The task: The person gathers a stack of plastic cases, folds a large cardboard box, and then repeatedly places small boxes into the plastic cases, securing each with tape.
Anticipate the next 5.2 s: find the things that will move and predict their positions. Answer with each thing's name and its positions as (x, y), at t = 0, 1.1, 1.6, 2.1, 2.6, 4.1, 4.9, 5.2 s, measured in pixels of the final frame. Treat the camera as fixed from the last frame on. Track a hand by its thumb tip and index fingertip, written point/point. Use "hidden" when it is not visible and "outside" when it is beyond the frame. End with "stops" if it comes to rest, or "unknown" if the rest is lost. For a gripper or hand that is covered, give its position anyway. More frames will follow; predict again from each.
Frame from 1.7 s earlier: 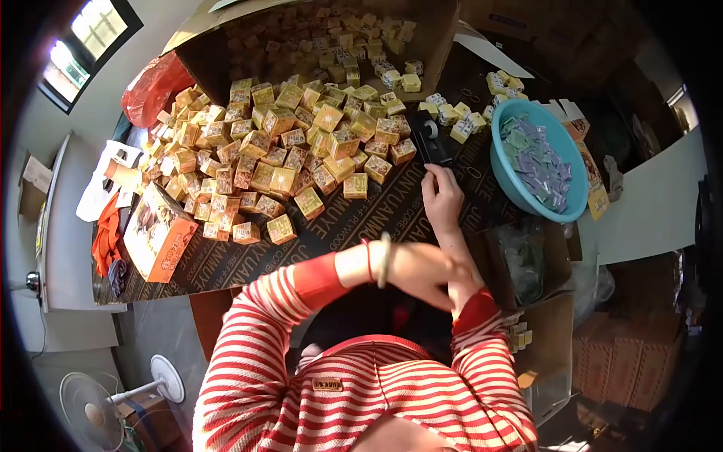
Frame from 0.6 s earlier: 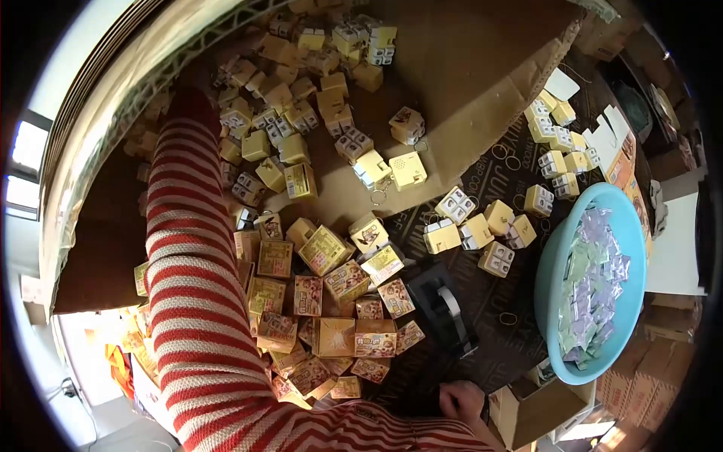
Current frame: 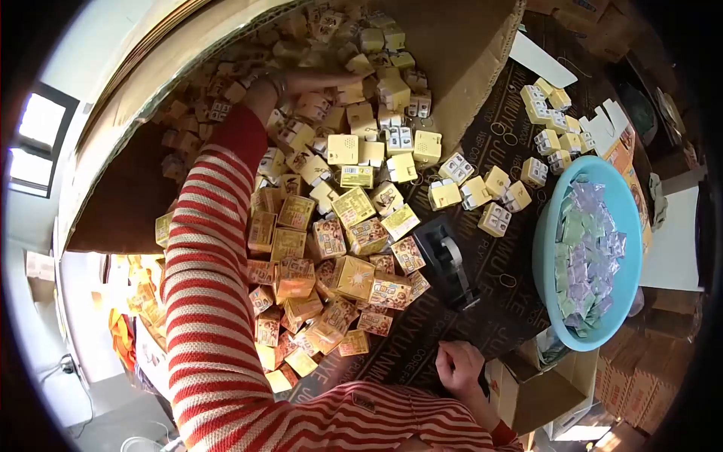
stack of flat clear plastic cases: hidden hidden hidden hidden hidden (504, 423) (460, 422) (455, 422)
brown carton of clear plastic cases: hidden outside (489, 432) stops
left hand: (356, 86)/(352, 78) (478, 435)/(499, 409) (431, 392)/(426, 375) (427, 397)/(425, 378) (451, 404)/(454, 386) (506, 436)/(503, 421) (457, 436)/(458, 423) (448, 434)/(452, 421)
right hand: (440, 348)/(442, 345) (544, 439)/(549, 436) (488, 439)/(484, 439) (502, 404)/(500, 405) (509, 397)/(502, 402) (495, 412)/(487, 417) (510, 409)/(499, 412) (516, 419)/(508, 414)

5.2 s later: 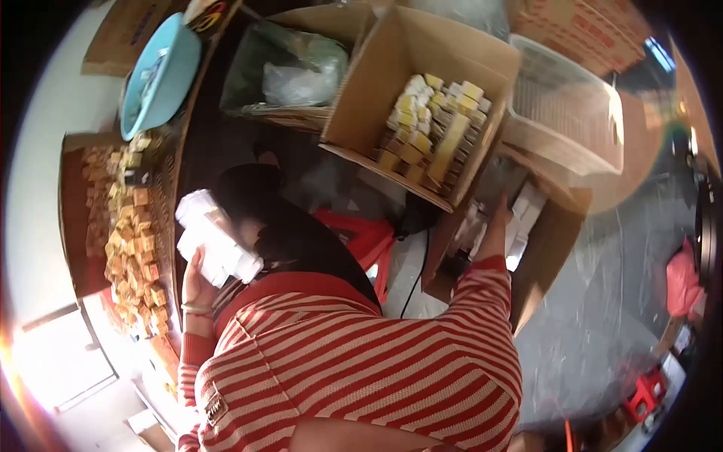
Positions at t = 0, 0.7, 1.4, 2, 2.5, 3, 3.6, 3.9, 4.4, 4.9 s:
black tape dispenser: (137, 177) (137, 177) (137, 177) (137, 177) (140, 170) (131, 160) (136, 154) stops
stack of flat clear plastic cases: (217, 238) (166, 252) (141, 240) (138, 238) (143, 247) (137, 224) (133, 214) (134, 230) (115, 221) (139, 231)
stack of flat clear plastic cases: hidden (550, 168) (90, 124) (140, 104) (116, 135) stops
left hand: (198, 250)/(213, 239) (149, 265)/(163, 242) (132, 247)/(143, 232) (132, 249)/(145, 234) (136, 257)/(147, 242) (127, 233)/(140, 218) (123, 226)/(136, 211) (126, 231)/(137, 217) (131, 238)/(101, 233) (156, 241)/(142, 225)
right hand: (507, 187)/(503, 192) (504, 188)/(488, 164) (77, 134)/(88, 124) (129, 116)/(144, 102) (136, 189)/(134, 156) (127, 187)/(121, 160) (127, 211)/(129, 187) (123, 220)/(117, 216) (107, 198)/(122, 196) (129, 198)/(128, 195)

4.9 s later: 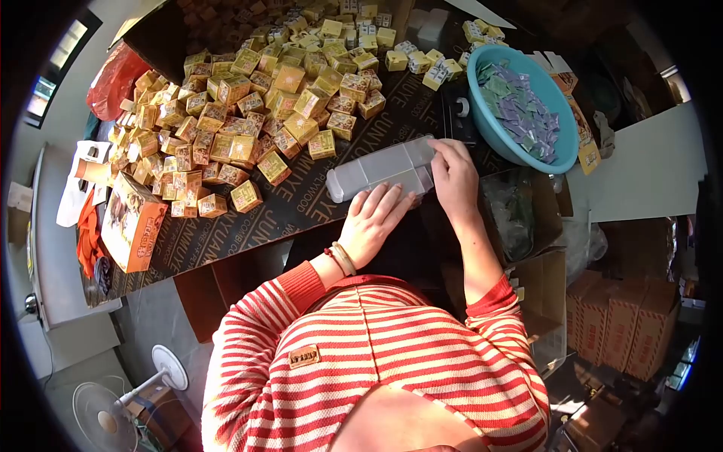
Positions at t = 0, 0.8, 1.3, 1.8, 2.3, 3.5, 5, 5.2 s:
stack of flat clear plastic cases: (382, 172) (397, 179) (371, 179) (374, 174) (384, 189) (392, 232) (389, 162) (410, 157)
thin rubber band: (384, 177) hidden hidden hidden (401, 154) (417, 203) hidden hidden
left hand: (392, 218)/(410, 193) (375, 182)/(366, 166) (356, 177)/(365, 160) (379, 175)/(365, 158) (387, 203)/(373, 172) (383, 257)/(390, 217) (377, 149)/(389, 143) (406, 144)/(410, 138)
right hand: (437, 155)/(431, 142) (423, 192)/(422, 187) (394, 175)/(409, 140) (394, 169)/(390, 172) (413, 136)/(416, 144) (422, 193)/(422, 200) (549, 211)/(555, 207) (523, 192)/(518, 186)

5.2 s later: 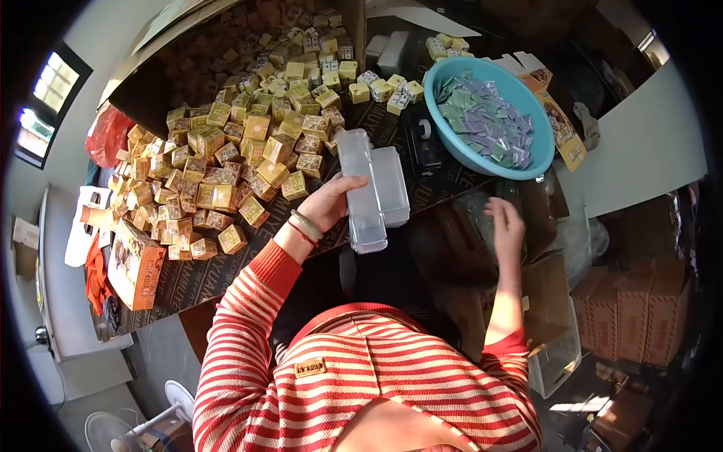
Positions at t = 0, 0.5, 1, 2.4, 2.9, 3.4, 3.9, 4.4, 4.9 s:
stack of flat clear plastic cases: (372, 189) (370, 152) (360, 112) (370, 172) (358, 179) (358, 180) (364, 176) stops
closed orange display box: (137, 264) (137, 264) (137, 264) (137, 264) (137, 264) (137, 264) (137, 264) (133, 263) (121, 280)
left hand: (362, 177)/(371, 170) (365, 140)/(375, 141) (354, 125)/(336, 106) (339, 174)/(340, 164) (356, 221)/(361, 199) (362, 221)/(360, 198) (205, 221)/(199, 220) (150, 262)/(132, 241) (120, 265)/(108, 256)
right hand: (496, 204)/(492, 198) (384, 164)/(404, 152) (365, 118)/(374, 115) (374, 179)/(377, 185) (371, 150)/(384, 148) (373, 153)/(382, 158) (368, 128)/(380, 129) (218, 142)/(222, 137) (177, 20)/(182, 0)

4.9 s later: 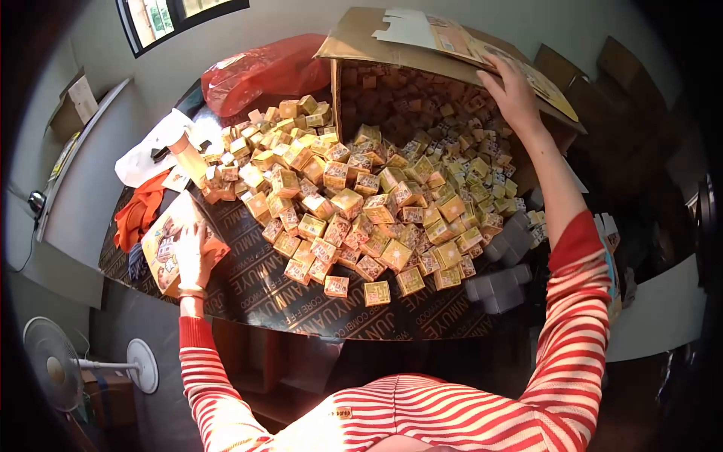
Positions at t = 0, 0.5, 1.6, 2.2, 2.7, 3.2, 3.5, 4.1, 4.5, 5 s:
closed orange display box: (183, 244) (168, 237) (172, 250) stops
foldable orange display box with white inside: (463, 43) (461, 32) (473, 326) (323, 404) outside (436, 434) (437, 433) (435, 420) (431, 405) (429, 409)
left hand: (206, 237)/(198, 217) (213, 186)/(207, 175) (278, 238)/(307, 214) (166, 302)/(186, 281) (251, 397)/(270, 380) (358, 411)/(346, 404) (428, 434)/(453, 415) (421, 417)/(418, 416) (411, 392)/(402, 353) (401, 386)/(401, 376)
right hand: (480, 72)/(486, 54) (477, 38)/(477, 39) (528, 422)/(669, 343) unknown

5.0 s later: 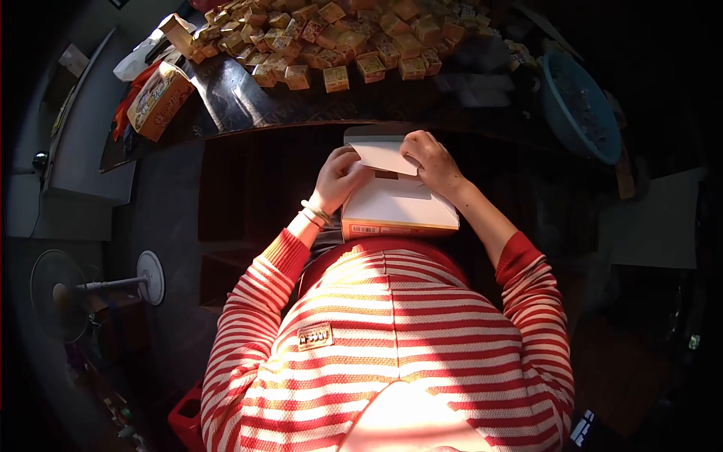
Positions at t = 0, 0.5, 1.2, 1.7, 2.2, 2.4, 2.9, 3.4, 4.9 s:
stack of flat clear plastic cases: (477, 88) (477, 88) (477, 88) (477, 88) (477, 88) (477, 88) (477, 88) (477, 88) (476, 74)
foldable orange display box with white inside: (395, 186) (393, 192) (387, 217) (139, 259) (137, 86) (148, 63) (153, 22) (233, 2) (233, 2)
left hand: (364, 166)/(365, 158) (349, 154)/(355, 146) (346, 180)/(358, 182) (133, 189)/(132, 169) (130, 96)/(128, 92) (138, 82)/(136, 81) (141, 90)/(134, 103) (211, 38)/(218, 38) (499, 96)/(486, 47)
right hand: (412, 162)/(407, 152) (400, 188)/(384, 150) (430, 201)/(403, 155) (340, 259)/(313, 261) (234, 135)/(222, 134) (236, 114)/(223, 111) (217, 127)/(219, 119) (286, 200)/(279, 201) (503, 55)/(504, 62)

